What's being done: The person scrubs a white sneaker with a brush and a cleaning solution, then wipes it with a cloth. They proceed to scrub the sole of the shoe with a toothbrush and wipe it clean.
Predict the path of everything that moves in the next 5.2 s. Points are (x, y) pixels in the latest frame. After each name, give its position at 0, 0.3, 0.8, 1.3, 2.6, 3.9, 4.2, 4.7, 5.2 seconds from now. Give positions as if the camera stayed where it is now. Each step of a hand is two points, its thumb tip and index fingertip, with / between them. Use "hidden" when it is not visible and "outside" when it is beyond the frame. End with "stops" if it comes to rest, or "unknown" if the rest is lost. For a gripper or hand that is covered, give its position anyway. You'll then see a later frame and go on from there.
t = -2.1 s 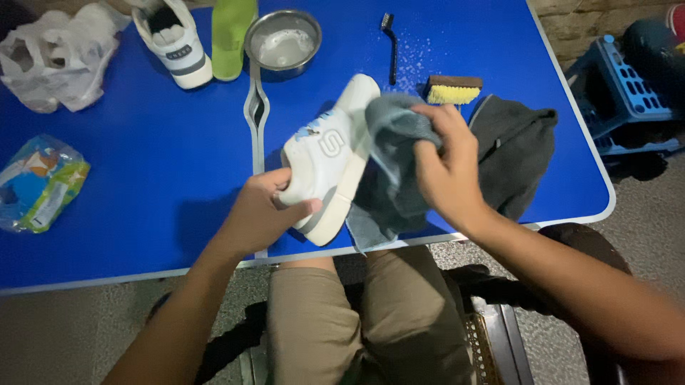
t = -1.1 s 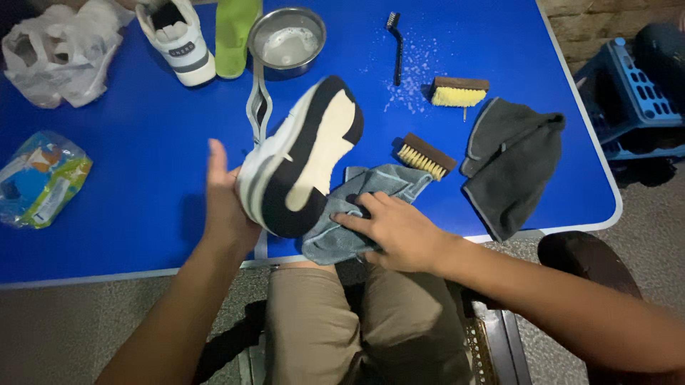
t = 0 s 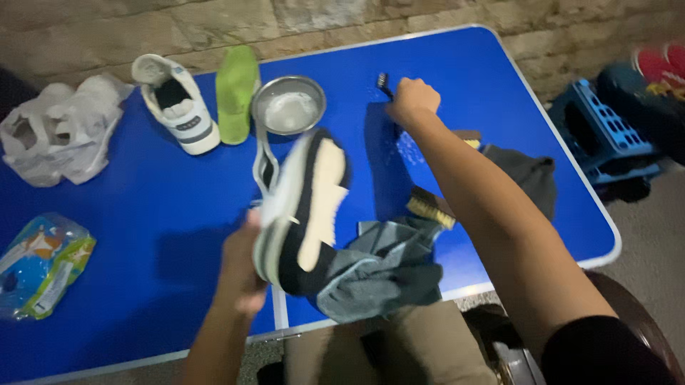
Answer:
white sneaker with blue laces and black-and-cream sole: (303, 212) (355, 255) (202, 192) (217, 193) (301, 239) (373, 266) (410, 272) (394, 292) (360, 328)
black toothbrush-style brush: (392, 102) (397, 99) (379, 265) (363, 140) (305, 102) (495, 159) (467, 196) (461, 265) (448, 208)
left hand: (259, 216)/(279, 216) (305, 233)/(312, 252) (113, 237)/(184, 183) (115, 227)/(193, 187) (245, 234)/(255, 242) (304, 282)/(334, 271) (376, 325)/(370, 310) (407, 319)/(386, 269) (369, 308)/(359, 282)
right hand: (392, 106)/(403, 97) (398, 102)/(415, 98) (400, 262)/(404, 259) (382, 151)/(378, 137) (315, 100)/(306, 102) (494, 152)/(482, 182) (424, 240)/(455, 219) (429, 284)/(439, 254) (444, 213)/(448, 221)

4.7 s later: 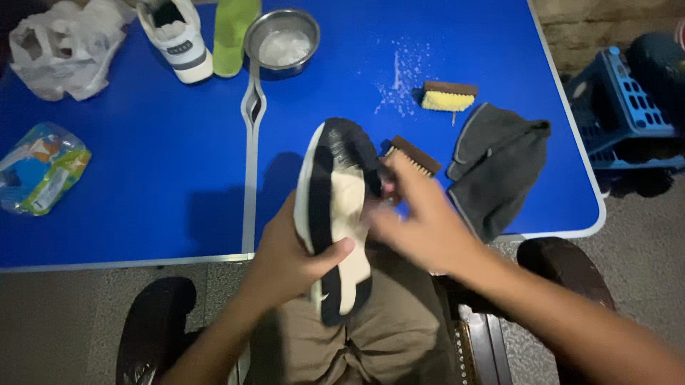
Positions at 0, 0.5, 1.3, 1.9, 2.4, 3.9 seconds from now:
white sneaker with blue laces and black-and-cream sole: (337, 217) (309, 253) (321, 244) (326, 248) (328, 248) (306, 238)
black toothbrush-style brush: (383, 180) (405, 139) (385, 187) (369, 194) (386, 175) (395, 169)
left hand: (344, 242)/(334, 196) (317, 234)/(320, 215) (332, 224)/(329, 206) (331, 232)/(320, 215) (330, 229)/(323, 216) (321, 219)/(329, 202)
right hand: (361, 205)/(382, 182) (405, 149)/(410, 159) (362, 199)/(375, 186) (352, 200)/(363, 191) (355, 203)/(368, 196) (365, 200)/(380, 186)

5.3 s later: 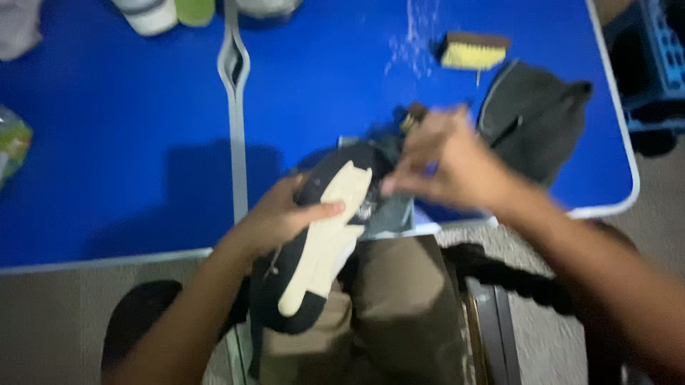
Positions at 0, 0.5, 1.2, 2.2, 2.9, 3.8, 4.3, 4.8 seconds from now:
black toothbrush-style brush: (412, 171) (403, 168) (400, 181) (404, 168) (403, 177) (423, 148) (416, 154) (412, 168)
right hand: (381, 206)/(395, 191) (365, 205)/(385, 195) (367, 201)/(388, 189) (368, 189)/(389, 179) (374, 191)/(394, 180) (388, 178)/(410, 163) (383, 179)/(403, 161) (379, 193)/(401, 175)

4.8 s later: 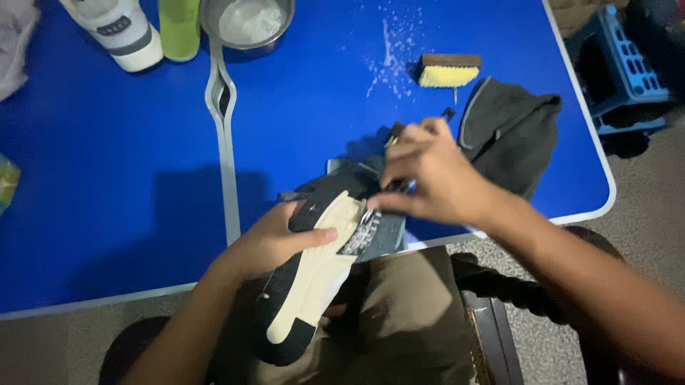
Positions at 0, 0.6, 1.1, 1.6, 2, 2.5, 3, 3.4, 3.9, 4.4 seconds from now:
black toothbrush-style brush: (401, 184) (403, 182) (404, 166) (407, 170) (395, 195) (409, 171) (407, 169) (392, 201) (397, 194) (397, 187)
right hand: (371, 210)/(391, 191) (372, 213)/(389, 195) (370, 208)/(388, 192) (376, 207)/(395, 187) (371, 216)/(390, 194) (378, 202)/(399, 180) (376, 201)/(397, 179) (373, 216)/(390, 192) (381, 217)/(396, 194) (373, 219)/(388, 193)

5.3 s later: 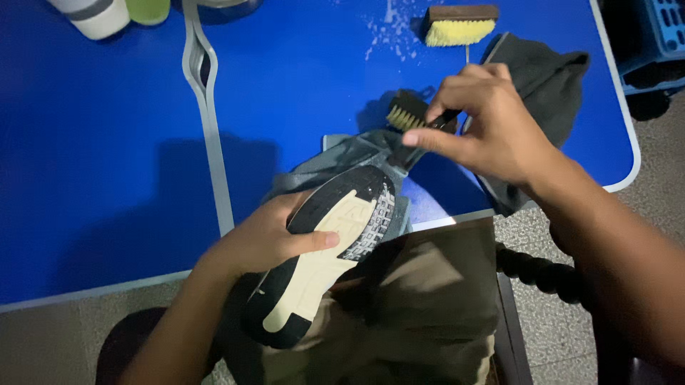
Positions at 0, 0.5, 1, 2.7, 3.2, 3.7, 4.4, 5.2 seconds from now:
white sneaker with blue laces and black-and-cream sole: (321, 257) (320, 254) (316, 258) (310, 272) (318, 264) (323, 258) stops
black toothbrush-style brush: (437, 123) (407, 155) (432, 94) hidden (407, 173) (418, 158) (419, 158) (415, 163)
right hand: (406, 152)/(429, 134) (383, 185)/(408, 157) (392, 113)/(419, 107) unknown

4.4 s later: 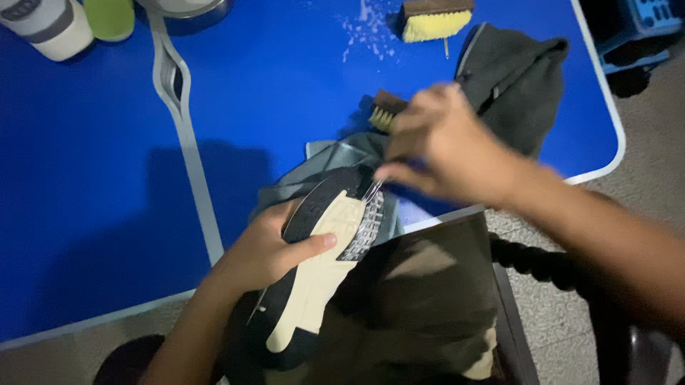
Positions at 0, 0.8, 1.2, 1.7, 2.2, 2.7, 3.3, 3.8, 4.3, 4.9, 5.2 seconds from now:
black toothbrush-style brush: (401, 160) (398, 167) (416, 153) (418, 151) (416, 167) (405, 182) (393, 174) (393, 184) (404, 165) (398, 179) (387, 212)
right hand: (374, 184)/(392, 173) (374, 193)/(393, 174) (389, 164)/(409, 150) (386, 169)/(406, 152) (388, 193)/(405, 180) (379, 196)/(389, 191) (371, 192)/(380, 185) (372, 198)/(385, 190) (375, 192)/(388, 181) (369, 215)/(379, 206) (371, 212)/(385, 203)

